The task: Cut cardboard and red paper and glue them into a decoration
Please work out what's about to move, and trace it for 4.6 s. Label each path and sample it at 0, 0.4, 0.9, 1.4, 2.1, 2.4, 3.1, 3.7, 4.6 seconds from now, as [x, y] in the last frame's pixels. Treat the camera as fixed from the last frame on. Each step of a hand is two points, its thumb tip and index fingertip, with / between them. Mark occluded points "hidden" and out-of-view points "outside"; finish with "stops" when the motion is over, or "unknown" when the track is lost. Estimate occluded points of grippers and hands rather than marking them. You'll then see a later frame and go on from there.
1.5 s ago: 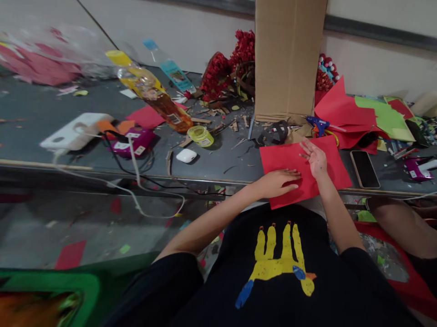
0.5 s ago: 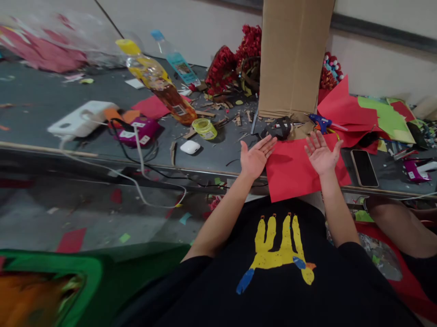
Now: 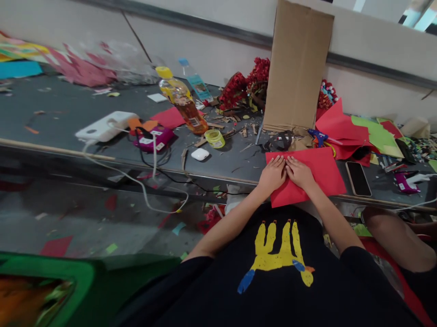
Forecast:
left hand: [286, 169]/[287, 161] [285, 169]/[287, 163] [285, 169]/[284, 164] [285, 170]/[284, 170] [282, 167]/[283, 158] [275, 162]/[277, 160] [289, 172]/[284, 156] [302, 175]/[307, 161] [308, 170]/[310, 154]
right hand: [287, 167]/[284, 161] [288, 167]/[284, 162] [287, 167]/[285, 162] [287, 167]/[287, 166] [288, 165]/[287, 162] [288, 165]/[288, 162] [293, 164]/[291, 158] [311, 155]/[307, 153] [321, 154]/[317, 153]

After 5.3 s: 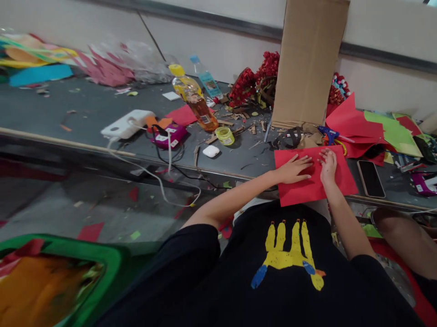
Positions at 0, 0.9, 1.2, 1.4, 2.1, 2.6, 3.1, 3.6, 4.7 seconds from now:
thin white pen: [267, 131] [267, 131] [267, 131] [267, 131] [260, 120] [325, 159] [305, 155] [307, 147] [291, 148]
left hand: [310, 175]/[312, 164] [261, 141]/[264, 139] [252, 131]/[255, 130] [257, 138]/[261, 136] [252, 125]/[253, 121] [284, 175]/[288, 175] [263, 150]/[267, 150] [259, 147]/[262, 146] [283, 154]/[284, 147]
right hand: [329, 151]/[325, 149] [324, 160]/[321, 145] [322, 180]/[318, 162] [321, 183]/[310, 170] [318, 187]/[312, 173] [306, 172]/[298, 172] [319, 164]/[319, 164] [317, 162]/[319, 163] [300, 152]/[294, 149]

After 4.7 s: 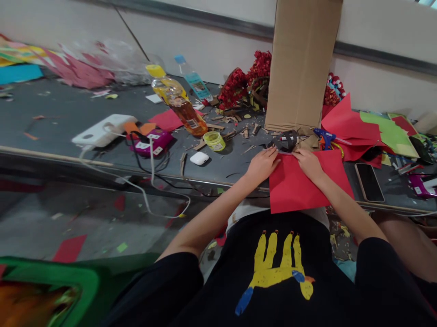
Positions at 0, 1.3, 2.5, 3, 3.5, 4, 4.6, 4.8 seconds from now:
red paper sheet with cardboard strips attached: [309, 181] [310, 184] [311, 182] [315, 184] [289, 114] [261, 145] stops
thin white pen: [287, 153] [288, 160] [287, 177] [280, 193] [325, 182] [349, 182] [325, 182] [323, 183]
left hand: [278, 160]/[280, 152] [288, 170]/[282, 156] [278, 184]/[278, 177] [283, 166]/[280, 166] [257, 121]/[255, 116] [240, 175]/[251, 169] [254, 183]/[254, 172] [250, 183]/[254, 174]
right hand: [297, 157]/[291, 153] [292, 172]/[292, 162] [297, 181]/[292, 175] [295, 183]/[291, 183] [326, 186]/[322, 184] [343, 199]/[341, 197] [328, 199]/[326, 198] [328, 199]/[326, 197]

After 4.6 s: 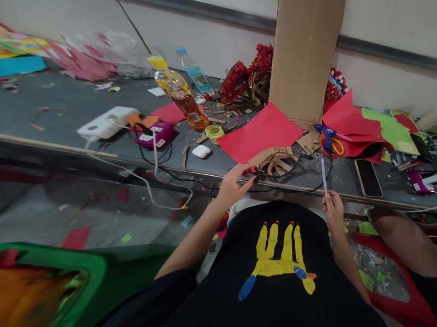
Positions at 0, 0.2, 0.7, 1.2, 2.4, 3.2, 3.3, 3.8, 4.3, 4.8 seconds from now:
thin white pen: [324, 177] [322, 178] [330, 179] [320, 183] [310, 180] [316, 182] [317, 180] [308, 172] [301, 171] [328, 173]
left hand: [254, 176]/[255, 165] [251, 176]/[255, 167] [247, 187]/[251, 187] [276, 179]/[280, 184] [307, 175]/[309, 165] [311, 177]/[314, 164] [312, 175]/[315, 160] [301, 175]/[309, 151] [296, 172]/[298, 163] [265, 173]/[259, 171]
right hand: [326, 193]/[325, 193] [326, 193]/[325, 192] [329, 196]/[326, 194] [313, 204]/[310, 196] [317, 205]/[309, 201] [322, 210]/[313, 208] [324, 209]/[313, 206] [320, 211]/[307, 208] [308, 207]/[299, 202] [328, 198]/[323, 194]

